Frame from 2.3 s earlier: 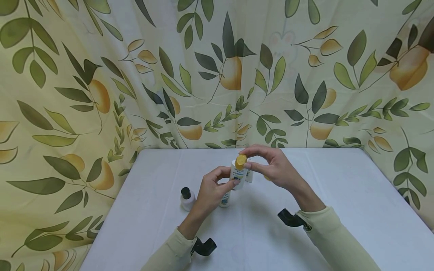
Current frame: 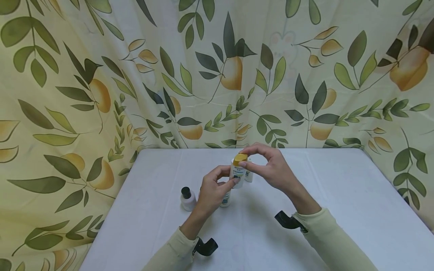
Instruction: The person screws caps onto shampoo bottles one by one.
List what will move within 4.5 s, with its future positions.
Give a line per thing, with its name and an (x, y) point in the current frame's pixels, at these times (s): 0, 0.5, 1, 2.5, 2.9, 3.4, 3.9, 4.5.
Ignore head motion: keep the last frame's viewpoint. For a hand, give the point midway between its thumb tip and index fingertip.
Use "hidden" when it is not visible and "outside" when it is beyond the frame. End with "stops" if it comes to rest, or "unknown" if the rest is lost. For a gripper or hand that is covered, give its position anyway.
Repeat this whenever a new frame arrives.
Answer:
yellow bottle cap: (240, 159) (240, 159) (240, 159) (241, 158) (243, 158) (243, 160) (244, 162) (245, 166)

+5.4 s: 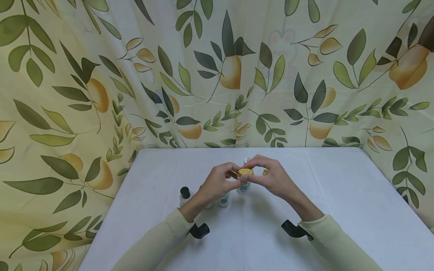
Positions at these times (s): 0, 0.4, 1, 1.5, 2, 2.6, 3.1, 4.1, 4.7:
small white shampoo bottle: (243, 184) (244, 187) (242, 193) (242, 196) stops
yellow bottle cap: (245, 173) (245, 176) (244, 181) (243, 184) stops
left hand: (253, 178) (253, 181) (253, 186) (251, 188) (251, 189) (252, 186) (250, 172) (251, 158) (255, 159)
right hand: (250, 173) (250, 176) (250, 182) (248, 185) (248, 187) (251, 183) (263, 170) (275, 167) (274, 170)

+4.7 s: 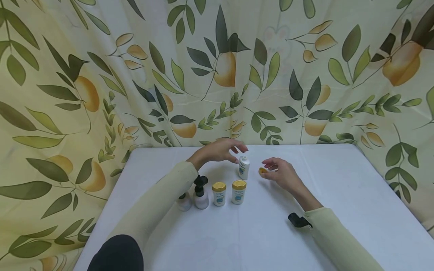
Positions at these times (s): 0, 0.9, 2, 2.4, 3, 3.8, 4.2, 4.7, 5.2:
small white shampoo bottle: (244, 169) (241, 167) (227, 155) (223, 156) (220, 162) (217, 159) (219, 159) (221, 163) (222, 166)
yellow bottle cap: (262, 172) (263, 171) (262, 170) (258, 169) (257, 169) (257, 166) (257, 160) (254, 156) (251, 155)
left hand: (251, 157) (249, 161) (234, 149) (229, 149) (228, 151) (225, 150) (227, 155) (229, 163) (229, 166)
right hand: (269, 169) (270, 172) (268, 170) (266, 170) (264, 170) (264, 167) (261, 160) (258, 155) (257, 155)

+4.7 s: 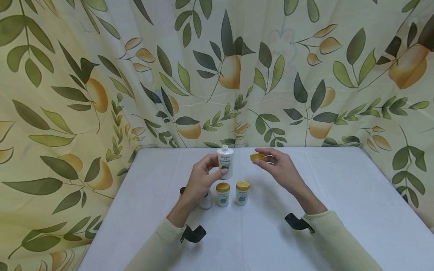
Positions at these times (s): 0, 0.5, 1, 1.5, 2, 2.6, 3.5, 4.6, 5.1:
small white shampoo bottle: (225, 163) (226, 166) (231, 170) stops
yellow bottle cap: (258, 157) (255, 156) (253, 155) (250, 154) (245, 152) (241, 152) stops
left hand: (233, 164) (233, 167) (239, 170) (241, 171) (243, 171) (245, 169) stops
right hand: (262, 156) (261, 156) (258, 155) (257, 154) (253, 153) stops

